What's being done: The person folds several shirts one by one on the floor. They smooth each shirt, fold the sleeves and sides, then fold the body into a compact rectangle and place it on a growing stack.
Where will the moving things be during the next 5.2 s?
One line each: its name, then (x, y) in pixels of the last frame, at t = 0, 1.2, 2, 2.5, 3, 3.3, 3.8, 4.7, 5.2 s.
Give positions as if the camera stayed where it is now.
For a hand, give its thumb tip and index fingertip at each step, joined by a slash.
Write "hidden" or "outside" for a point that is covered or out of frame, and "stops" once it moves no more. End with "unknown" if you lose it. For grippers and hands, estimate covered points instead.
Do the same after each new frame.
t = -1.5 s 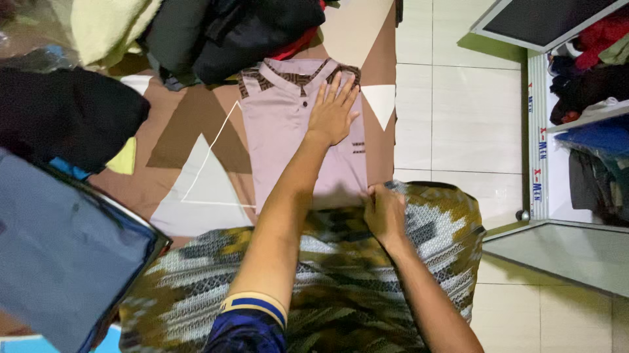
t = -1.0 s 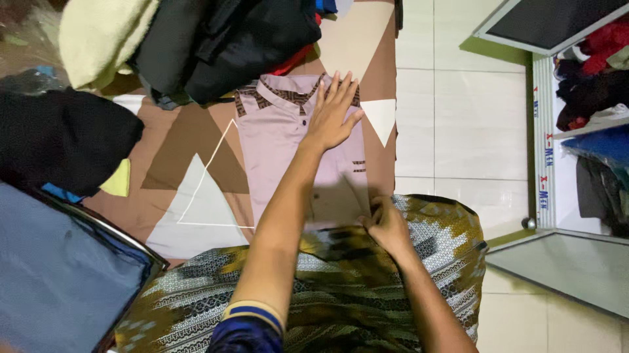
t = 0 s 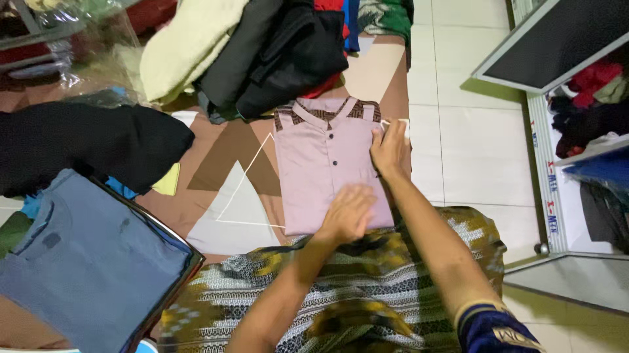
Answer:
left hand: (373, 212)/(374, 188) (355, 190)/(341, 164) (326, 198)/(295, 175) (321, 185)/(295, 170) (323, 198)/(298, 173) (314, 178)/(295, 159) (315, 139)/(290, 113) (281, 134)/(257, 120) (286, 192)/(267, 171)
right hand: (376, 129)/(386, 120) (346, 93)/(363, 75) (290, 157)/(294, 130) (272, 117)/(278, 101) (256, 171)/(253, 152) (312, 162)/(304, 147) (332, 140)/(339, 116) (371, 107)/(381, 90) (383, 165)/(395, 145)

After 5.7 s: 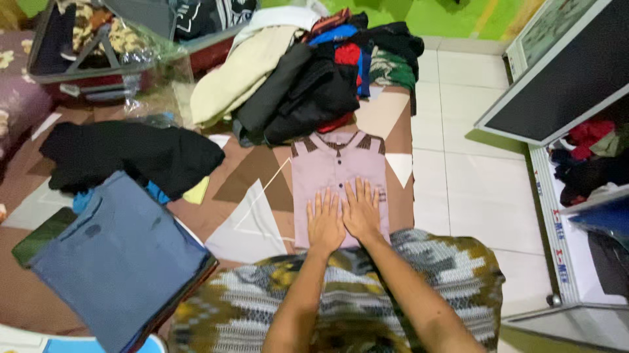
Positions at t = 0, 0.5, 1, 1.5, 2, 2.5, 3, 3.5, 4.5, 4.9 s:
left hand: (341, 213)/(334, 192) (338, 181)/(313, 160) (339, 178)/(314, 158) (330, 210)/(311, 183) (332, 204)/(311, 188) (334, 201)/(308, 184) (338, 210)/(319, 188) (353, 221)/(346, 194) (356, 215)/(343, 193) (356, 215)/(343, 193)
right hand: (342, 199)/(347, 180) (346, 167)/(356, 150) (350, 150)/(363, 134) (298, 181)/(304, 159) (288, 160)/(287, 144) (299, 179)/(317, 160) (298, 183)/(297, 168) (340, 193)/(339, 177) (354, 144)/(360, 131) (363, 182)/(372, 165)

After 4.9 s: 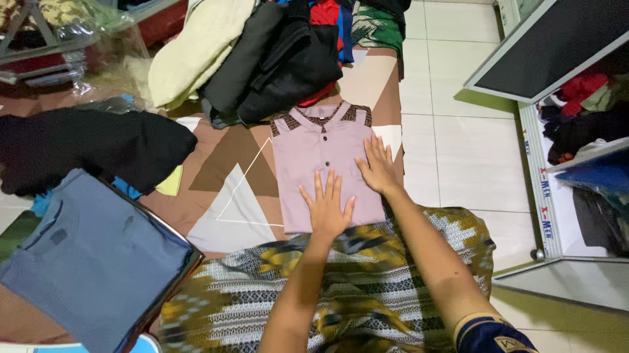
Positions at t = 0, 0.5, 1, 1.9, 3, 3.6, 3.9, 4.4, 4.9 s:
mauve button-up shirt: (327, 167) (327, 167) (328, 173) (319, 169) (97, 271) (113, 260) (106, 262) (106, 268) (106, 268)
left hand: (352, 198)/(338, 174) (297, 188)/(269, 180) (297, 177)/(289, 173) (292, 174)/(275, 136) (81, 304)/(49, 311) (21, 266)/(30, 265) (11, 282)/outside (112, 226)/(76, 214) (249, 186)/(227, 173)
right hand: (358, 159)/(368, 139) (367, 180)/(382, 163) (371, 173)/(370, 172) (339, 158)/(340, 137) (126, 242)/(122, 226) (85, 196)/(94, 184) (85, 195)/(76, 179) (198, 174)/(186, 157) (287, 186)/(287, 163)

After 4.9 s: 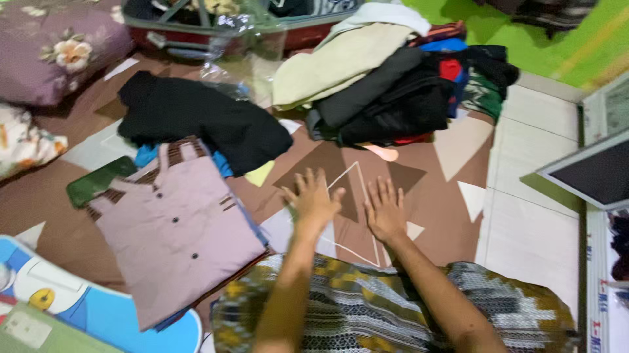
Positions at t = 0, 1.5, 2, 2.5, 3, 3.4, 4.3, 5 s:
white T-shirt: (385, 16) (391, 22) (398, 30) (405, 127) (400, 243) (405, 266) (407, 210) (362, 240)
bundle of black, blue and yellow clothes: (206, 123) (206, 123) (206, 123) (206, 123) (206, 123) (206, 123) (204, 105) (313, 100)
left hand: (339, 191)/(318, 172) (355, 209)/(341, 190) (355, 206)/(341, 186) (355, 205)/(339, 185) (350, 200)/(348, 191) (394, 236)/(386, 226) (348, 219)/(342, 207) (360, 217)/(359, 205)
right hand: (366, 202)/(371, 181) (414, 44)/(415, 50) (443, 66)/(439, 71) (422, 260)/(420, 263) outside outside (235, 163)/(230, 121) (358, 101)/(358, 82)

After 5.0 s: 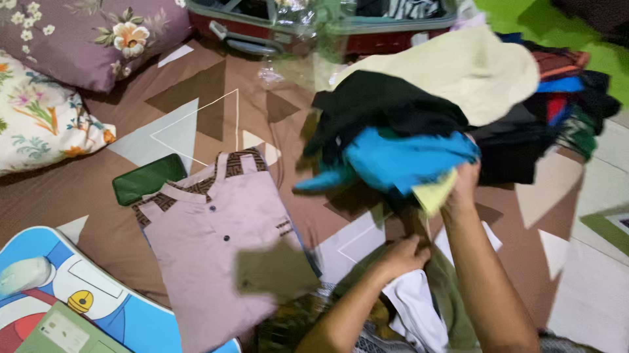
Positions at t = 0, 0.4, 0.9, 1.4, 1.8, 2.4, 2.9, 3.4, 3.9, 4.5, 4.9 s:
white T-shirt: (423, 294) outside (457, 305) (425, 256) (416, 251) (468, 292) (472, 304) (446, 283) (467, 282) (464, 287) (463, 289)
bundle of black, blue and yellow clothes: (393, 137) (511, 277) outside (535, 109) (556, 149) stops
left hand: (423, 268)/(419, 251) (467, 299)/(473, 284) (434, 272)/(431, 258) (387, 223)/(398, 214) (379, 224)/(397, 211) (381, 229)/(376, 209) (411, 251)/(394, 237) (387, 232)/(391, 217) (406, 231)/(402, 217) outside (488, 324)/(488, 329)
right hand: (447, 146)/(451, 126) outside outside (479, 182)/(487, 143) (435, 301)/(429, 286) (579, 349)/(593, 350) (562, 343)/(559, 341) (537, 339)/(546, 331) (559, 339)/(565, 328) (557, 350)/(539, 321) outside/(571, 330)

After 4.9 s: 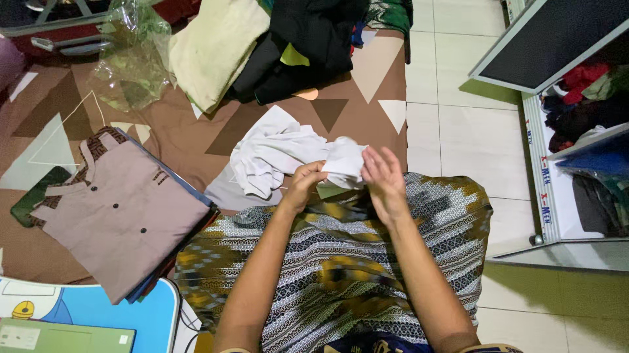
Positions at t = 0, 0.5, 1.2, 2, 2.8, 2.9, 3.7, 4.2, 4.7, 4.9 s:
white T-shirt: (293, 157) (290, 161) (311, 157) (359, 137) (343, 32) (386, 47) (355, 196) (345, 205) (331, 196) (337, 201)
left hand: (323, 174)/(325, 179) (310, 162)/(310, 167) (337, 190)/(339, 158) (236, 112)/(246, 105) outside (174, 58)/(154, 51) (248, 314)/(256, 308) (303, 155)/(288, 127) (253, 119)/(260, 125) (298, 134)/(295, 141)
right hand: (371, 170)/(377, 151) (355, 185)/(358, 177) (392, 141)/(387, 134) (503, 113)/(503, 101) (554, 35)/(554, 33) (556, 79)/(559, 80) (485, 285)/(481, 273) (371, 136)/(369, 129) (363, 115)/(364, 112) (375, 121)/(377, 116)

